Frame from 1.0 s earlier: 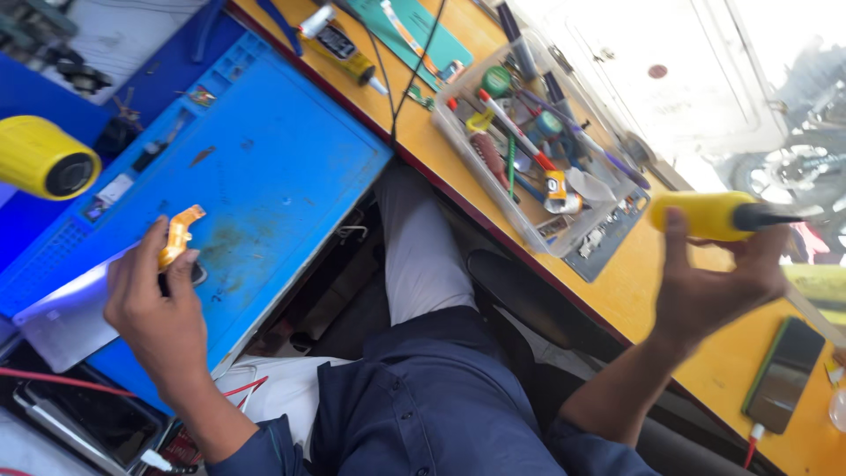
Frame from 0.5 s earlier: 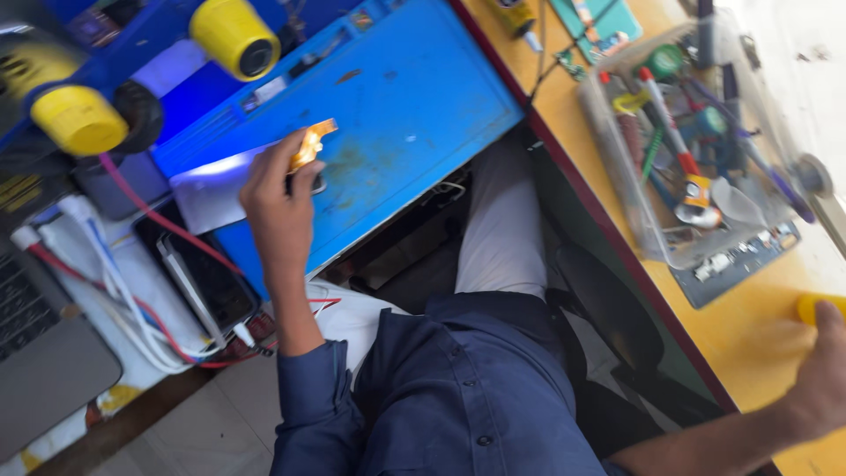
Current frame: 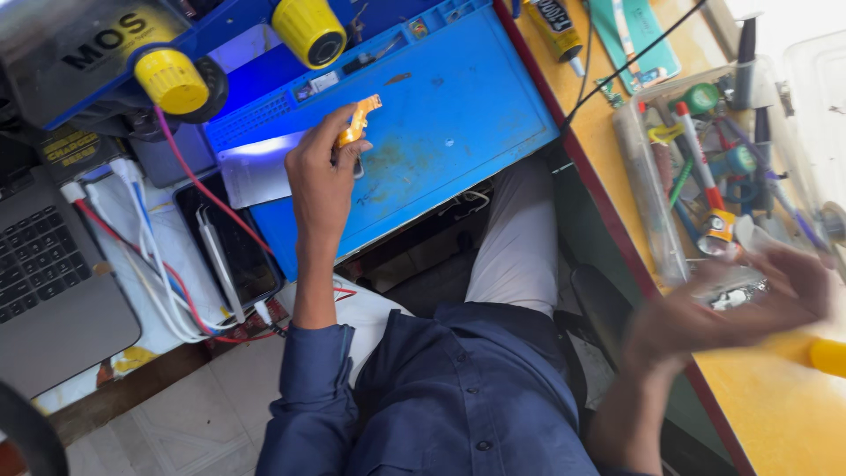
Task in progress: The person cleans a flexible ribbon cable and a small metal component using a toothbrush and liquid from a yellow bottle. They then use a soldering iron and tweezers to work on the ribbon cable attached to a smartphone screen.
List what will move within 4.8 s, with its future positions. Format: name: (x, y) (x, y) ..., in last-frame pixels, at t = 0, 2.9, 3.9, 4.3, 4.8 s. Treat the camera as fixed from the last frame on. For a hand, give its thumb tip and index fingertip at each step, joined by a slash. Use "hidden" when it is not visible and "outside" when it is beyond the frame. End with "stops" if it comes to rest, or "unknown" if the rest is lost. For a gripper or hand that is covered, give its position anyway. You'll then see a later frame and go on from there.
orange ribbon cable: (358, 119) (366, 112) (355, 106) (370, 144) (383, 157)
soldering iron: hidden outside (438, 124) stops
left hand: (362, 142)/(350, 105) (374, 124)/(359, 104) (367, 119)/(351, 98) (363, 156)/(366, 127) (360, 162)/(376, 140)
right hand: (726, 271)/(760, 282) outside (458, 118)/(444, 94) (459, 117)/(442, 97) (456, 123)/(436, 102)

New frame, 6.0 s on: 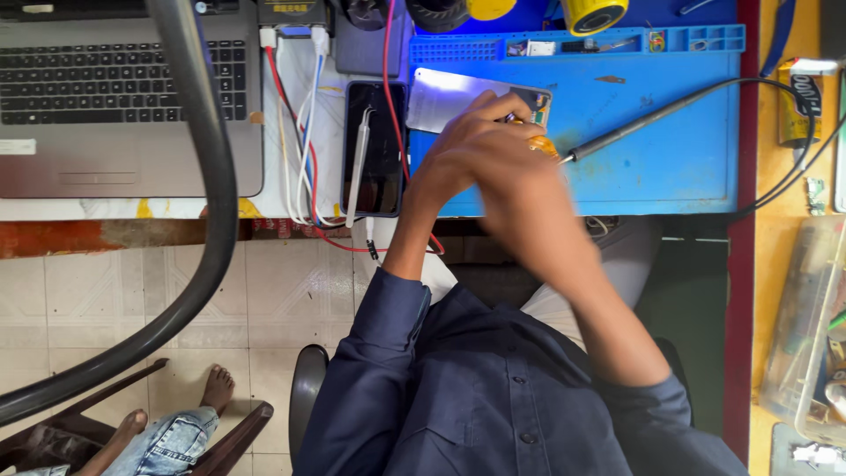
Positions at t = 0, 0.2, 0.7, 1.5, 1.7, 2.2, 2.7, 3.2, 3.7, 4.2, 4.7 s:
curved metal tweezers: (358, 168) (360, 153) (307, 262) (700, 217) (690, 216) (687, 216) (686, 215) (679, 221) (673, 220) (667, 220) (658, 233)
left hand: (523, 145)/(552, 127) (532, 136)/(561, 120) (514, 144)/(546, 131) (506, 146)/(536, 139) (506, 149)/(537, 141) (510, 148)/(549, 143) (510, 148)/(546, 146) stops
right hand: (484, 185)/(458, 161) (356, 187)/(348, 177) (355, 239)/(328, 218) (712, 219)/(711, 208) (692, 217)/(694, 209) (688, 218)/(690, 211) (688, 213)/(690, 208) (675, 219)/(682, 217) (666, 218)/(676, 215) (656, 218)/(672, 211) (663, 242)/(677, 225)

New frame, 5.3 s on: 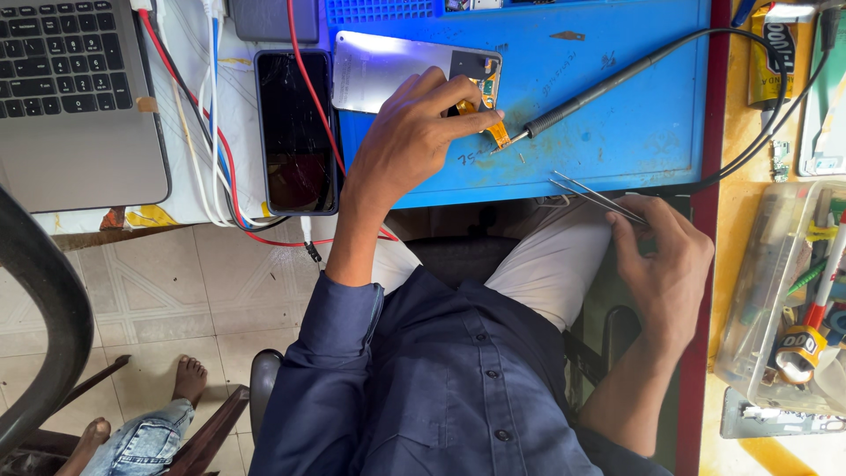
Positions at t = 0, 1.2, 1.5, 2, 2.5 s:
curved metal tweezers: (615, 208) (596, 193) (574, 211) (555, 219) (555, 217)
right hand: (611, 214)/(623, 196) (608, 209)/(613, 205) (586, 227)/(592, 217) (560, 231)/(566, 221) (560, 228)/(565, 219)

